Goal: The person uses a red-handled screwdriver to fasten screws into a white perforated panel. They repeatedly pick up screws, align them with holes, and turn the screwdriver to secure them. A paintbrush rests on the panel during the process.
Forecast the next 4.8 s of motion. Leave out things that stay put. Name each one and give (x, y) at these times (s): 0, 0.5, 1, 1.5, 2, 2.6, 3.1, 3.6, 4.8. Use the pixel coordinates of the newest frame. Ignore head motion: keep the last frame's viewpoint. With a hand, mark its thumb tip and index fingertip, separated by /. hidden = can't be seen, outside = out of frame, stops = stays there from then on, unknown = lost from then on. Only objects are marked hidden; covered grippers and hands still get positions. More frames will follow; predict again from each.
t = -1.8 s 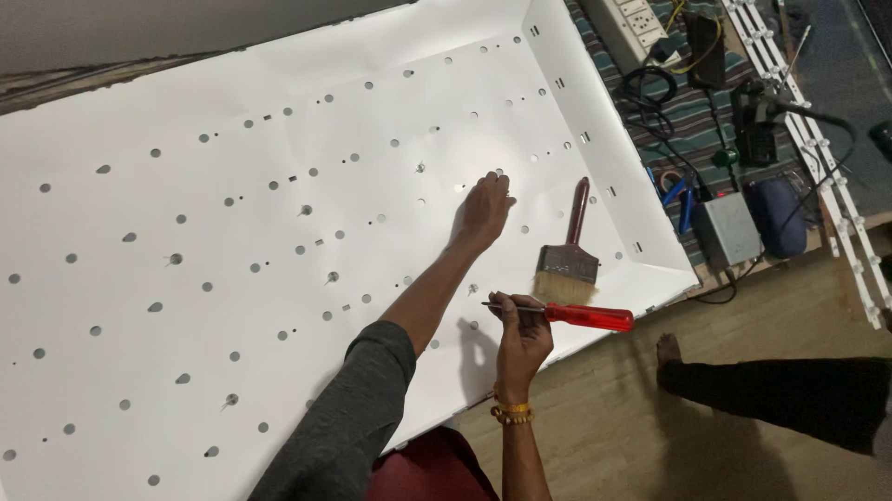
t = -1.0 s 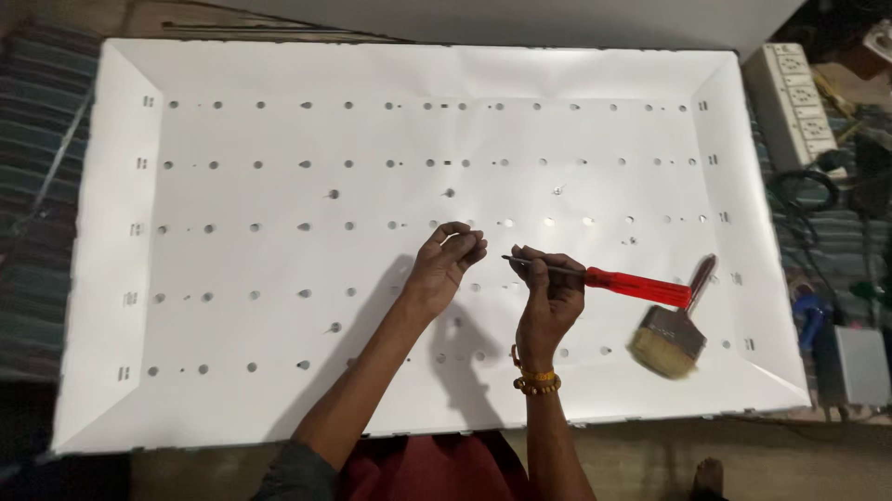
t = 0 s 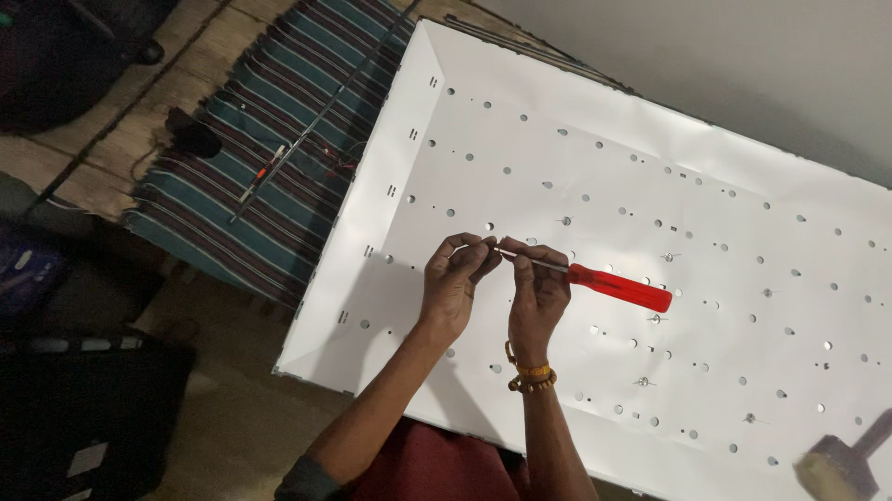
red-handled screwdriver: (583, 276) (527, 223) (506, 186) (508, 191) (568, 206) (627, 222) (635, 239) (636, 249) (520, 202)
white perforated panel sheet: (659, 287) (659, 287) (659, 287) (659, 287) (670, 282) (670, 290) (676, 286) (684, 282) (680, 272)
small dark screw: (493, 248) (451, 238) (451, 200) (447, 203) (485, 197) (539, 196) (550, 207) (555, 215) (467, 203)
left hand: (480, 249)/(476, 241) (447, 236)/(449, 232) (453, 236)/(447, 213) (445, 226)/(432, 198) (414, 210)/(398, 184) (478, 267)/(483, 235) (409, 148)/(436, 175) (426, 153)/(447, 178) (461, 216)/(463, 205)
right hand: (522, 260)/(525, 254) (480, 232)/(477, 227) (472, 197)/(473, 193) (475, 197)/(476, 193) (522, 197)/(527, 193) (580, 202)/(586, 204) (589, 218)/(593, 218) (589, 230)/(592, 227) (488, 206)/(489, 199)

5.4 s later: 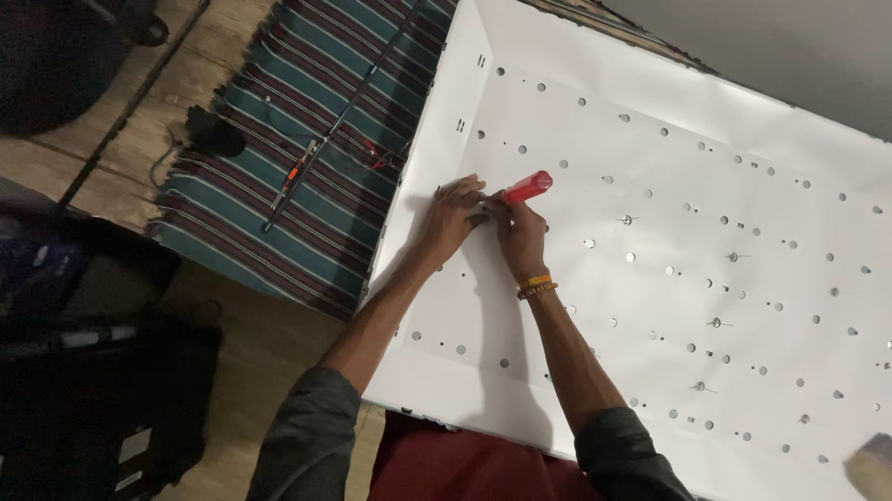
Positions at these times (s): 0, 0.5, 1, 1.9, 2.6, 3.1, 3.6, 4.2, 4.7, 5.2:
red-handled screwdriver: (516, 193) (510, 188) (497, 189) (767, 379) outside outside (734, 306) (551, 200) (528, 104) (515, 99)
small dark screw: (481, 203) (479, 199) (472, 194) (459, 172) (459, 172) (459, 172) (459, 172) hidden hidden hidden
small dark screw: hidden hidden hidden hidden hidden (765, 332) (614, 272) (470, 210) (474, 132) (471, 132)
left hand: (483, 219)/(487, 199) (456, 207)/(470, 191) (457, 202)/(468, 189) (697, 289)/(693, 285) (825, 318)/(831, 320) (755, 319)/(756, 323) (603, 267)/(609, 269) (459, 199)/(468, 220) (481, 173)/(465, 141) (482, 172)/(471, 140)
right hand: (495, 205)/(497, 197) (489, 202)/(495, 195) (481, 196)/(490, 192) (724, 352)/(714, 345) (885, 468)/(873, 459) (856, 368)/(844, 355) (677, 286)/(663, 277) (502, 204)/(499, 197) (494, 121)/(494, 115) (488, 117)/(486, 113)

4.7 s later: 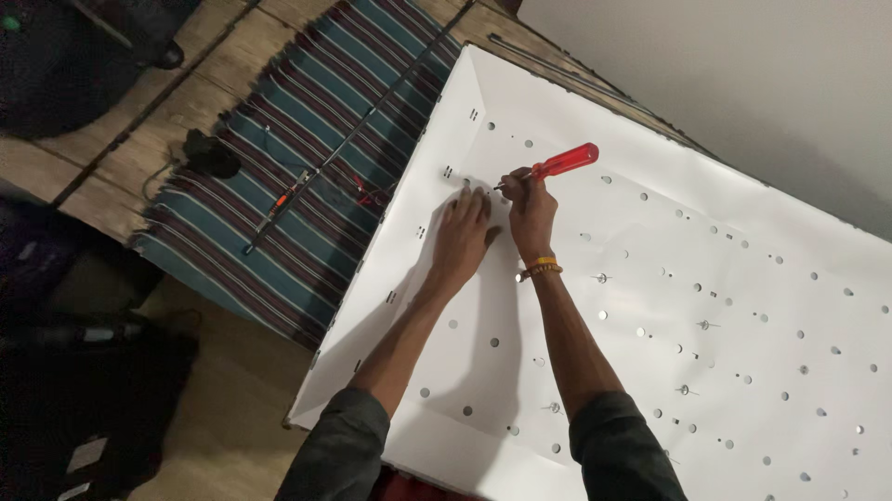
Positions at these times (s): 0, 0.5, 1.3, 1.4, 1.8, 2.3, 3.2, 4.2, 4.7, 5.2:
red-handled screwdriver: (546, 168) (534, 162) (512, 158) (512, 150) (525, 153) (515, 159) (492, 152) (498, 145) (488, 146) (514, 167)
small dark screw: (495, 188) (492, 189) hidden hidden hidden (488, 177) (474, 178) (474, 177) (473, 179) (472, 189)
left hand: (498, 226)/(485, 195) (498, 224)/(491, 195) (498, 223)/(490, 191) (497, 221)/(490, 190) (497, 219)/(489, 190) (485, 189)/(485, 177) (422, 180)/(422, 172) (381, 188)/(373, 186) (376, 190)/(374, 187) (371, 194)/(364, 188)
right hand: (514, 180)/(514, 175) (509, 176)/(507, 172) (494, 174)/(501, 170) (493, 172)/(498, 163) (496, 170)/(500, 159) (491, 173)/(497, 170) (490, 132)/(508, 105) (489, 138)/(518, 118) (473, 145)/(491, 124) (516, 149)/(549, 144)

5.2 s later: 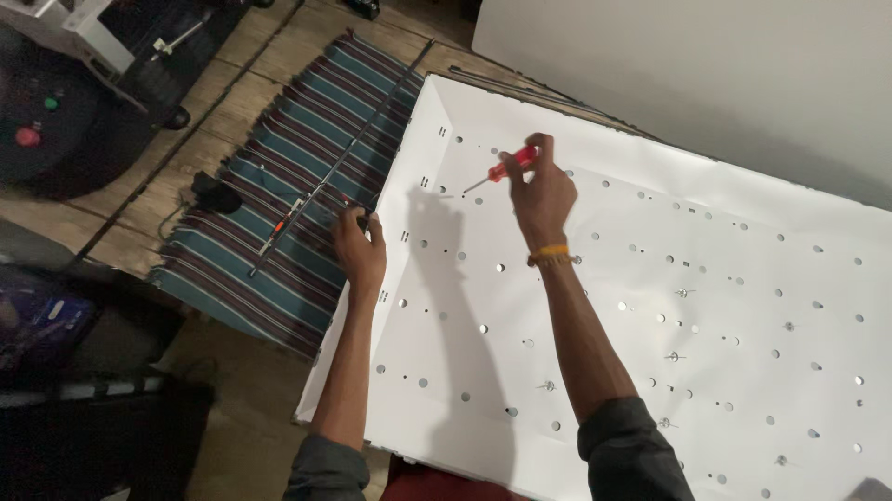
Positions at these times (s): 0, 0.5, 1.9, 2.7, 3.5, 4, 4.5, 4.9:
red-handled screwdriver: (502, 170) (684, 338) outside (664, 300) (603, 289) (595, 281) (570, 137) (557, 123)
small dark screw: hidden hidden hidden (538, 286) (509, 280) (508, 273) (515, 165) (511, 159)
left hand: (372, 215)/(364, 211) (623, 336)/(616, 353) (781, 341)/(779, 344) (533, 289)/(537, 293) (503, 275)/(508, 275) (503, 262)/(510, 267) (487, 260)/(500, 259) (487, 267)/(501, 259)
right hand: (501, 153)/(531, 144) (741, 340)/(752, 324) outside (614, 295)/(615, 285) (553, 281)/(549, 276) (544, 270)/(546, 263) (542, 146)/(538, 144) (532, 138)/(529, 137)

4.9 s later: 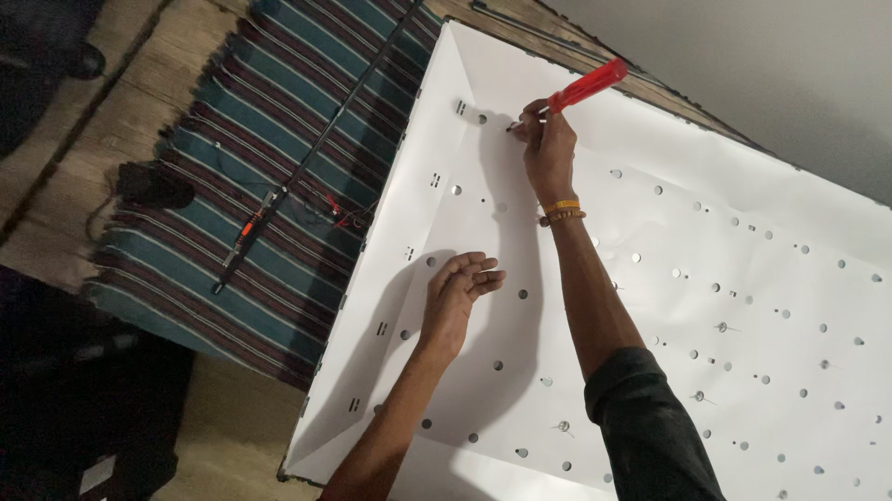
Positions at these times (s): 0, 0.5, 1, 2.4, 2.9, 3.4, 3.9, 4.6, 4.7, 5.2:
red-handled screwdriver: (564, 99) (552, 95) (536, 90) (671, 392) (694, 435) (685, 426) (679, 418) (676, 414) (677, 417) (683, 423)
left hand: (468, 271)/(484, 260) (471, 281)/(485, 267) (466, 275)/(485, 275) (513, 319)/(512, 330) (546, 347)/(544, 361) (553, 361)/(566, 365) (562, 373)/(573, 380) (560, 373)/(569, 390) (563, 370)/(572, 390) (559, 372)/(575, 372)
right hand: (533, 115)/(529, 113) (519, 116)/(525, 96) (508, 112)/(519, 112) (616, 362)/(609, 355) (638, 403)/(636, 395) (630, 400)/(627, 391) (623, 396)/(616, 387) (621, 397)/(614, 388) (623, 397)/(618, 388) (630, 400)/(623, 390)

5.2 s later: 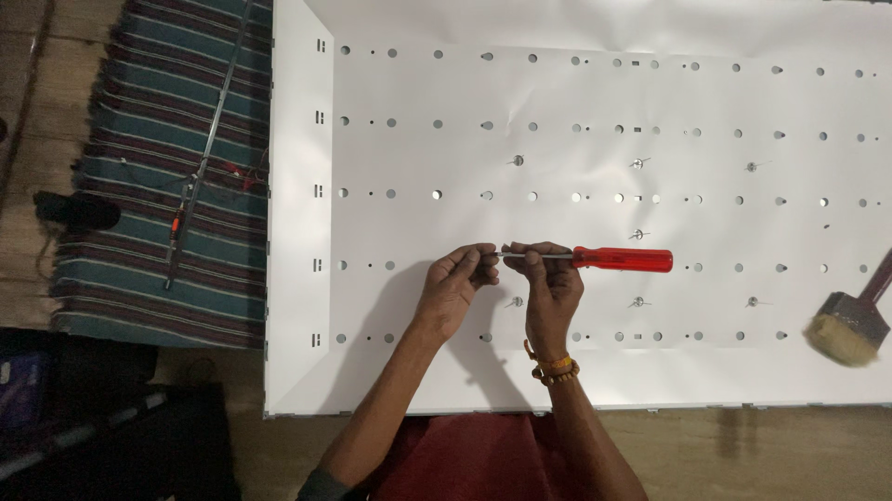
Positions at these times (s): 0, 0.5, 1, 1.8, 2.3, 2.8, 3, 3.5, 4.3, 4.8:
red-handled screwdriver: (585, 257) (577, 260) (573, 261) (524, 263) (513, 267) (520, 287) (515, 294) (510, 265) (571, 300) (603, 286)
small dark screw: (496, 253) (494, 256) (489, 254) (480, 259) (480, 256) (478, 260) (477, 261) (475, 266) hidden hidden
left hand: (474, 254)/(492, 250) (478, 255)/(494, 252) (472, 251)/(488, 259) (441, 245)/(451, 254) (458, 249)/(462, 249) (552, 306)/(533, 266) (541, 298)/(530, 265) (507, 287)/(519, 233) (557, 316)/(558, 309) (584, 304)/(588, 289)
right hand: (532, 253)/(529, 248) (521, 256)/(520, 250) (517, 256)/(518, 251) (496, 262)/(493, 256) (487, 264)/(489, 252) (496, 271)/(496, 271) (529, 280)/(531, 254) (506, 282)/(518, 260) (617, 282)/(625, 268) (790, 219)/(798, 216)

